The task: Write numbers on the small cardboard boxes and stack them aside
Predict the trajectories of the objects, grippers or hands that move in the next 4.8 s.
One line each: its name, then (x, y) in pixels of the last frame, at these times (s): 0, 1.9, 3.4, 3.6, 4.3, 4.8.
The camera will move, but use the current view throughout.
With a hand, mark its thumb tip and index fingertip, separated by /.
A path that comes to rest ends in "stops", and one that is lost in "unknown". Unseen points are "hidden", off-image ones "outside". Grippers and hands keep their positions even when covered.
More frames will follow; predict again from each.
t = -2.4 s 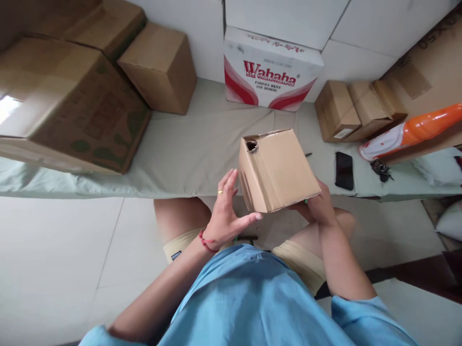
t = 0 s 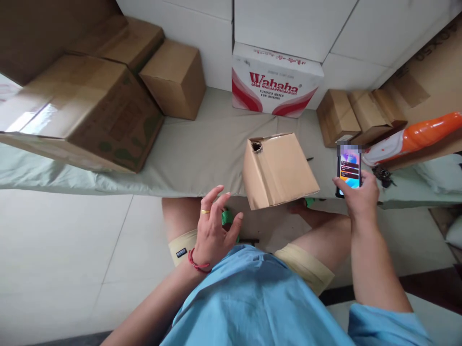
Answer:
taped cardboard box with a corner hole: (279, 171) hidden (151, 116) stops
narrow cardboard box with a torn corner: (370, 115) (370, 115) hidden (366, 112) (340, 133) (296, 167)

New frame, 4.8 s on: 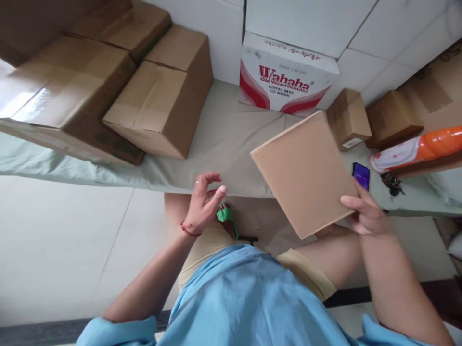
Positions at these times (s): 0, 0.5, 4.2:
narrow cardboard box with a torn corner: (306, 174) (249, 199) (300, 247)
left hand: (222, 186)/(217, 175) (206, 176)/(227, 179) (240, 205)/(251, 194)
right hand: (338, 195)/(333, 175) (301, 195)/(282, 180) (342, 257)/(336, 219)

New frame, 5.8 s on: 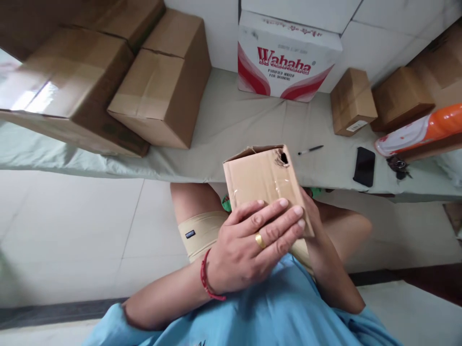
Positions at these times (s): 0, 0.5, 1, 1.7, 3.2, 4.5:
narrow cardboard box with a torn corner: (266, 188) (286, 192) (290, 186) (288, 185) stops
black and clear pen: (310, 150) (315, 152) (326, 150) (389, 137) (338, 126) (333, 136)
left hand: (283, 245)/(307, 227) (289, 225)/(318, 212) (295, 217)/(317, 198) (299, 218)/(323, 194) (303, 217)/(314, 194) (301, 217)/(314, 194)

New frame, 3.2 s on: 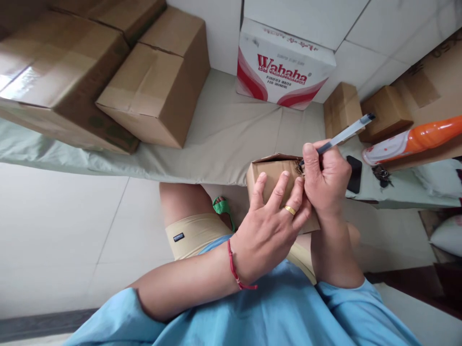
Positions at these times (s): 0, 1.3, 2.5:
black and clear pen: (339, 138) (335, 147) (355, 164)
right hand: (308, 145)/(305, 158) (312, 146)/(306, 162) (350, 149)/(339, 145)

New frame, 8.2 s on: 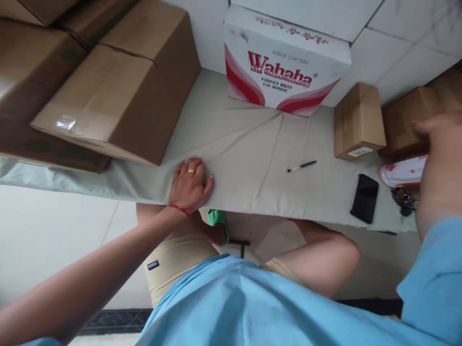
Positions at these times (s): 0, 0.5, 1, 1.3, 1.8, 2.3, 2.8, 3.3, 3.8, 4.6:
flat printed cardboard box with a round hole: hidden hidden hidden (258, 172) (267, 183) (266, 168) (248, 173) (228, 202) (250, 185) (255, 187)

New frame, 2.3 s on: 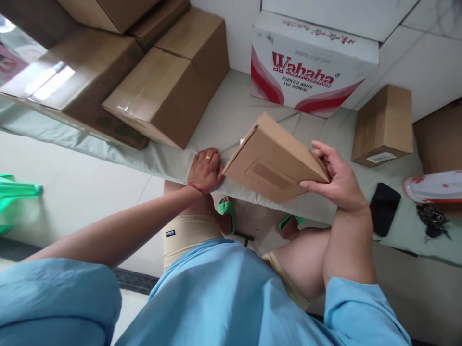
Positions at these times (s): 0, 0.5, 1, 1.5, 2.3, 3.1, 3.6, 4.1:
flat printed cardboard box with a round hole: (276, 161) (257, 162) (235, 182) (257, 170) (262, 175) stops
black and clear pen: (325, 167) (325, 167) (325, 167) (325, 167) (325, 167) (327, 159) (294, 163) (248, 179)
right hand: (299, 185)/(310, 146) (278, 186)/(299, 138) (267, 202)/(255, 181) (283, 193)/(280, 179) (297, 198)/(286, 189) (323, 166)/(327, 166) (303, 166)/(319, 170) (259, 182)/(259, 183)

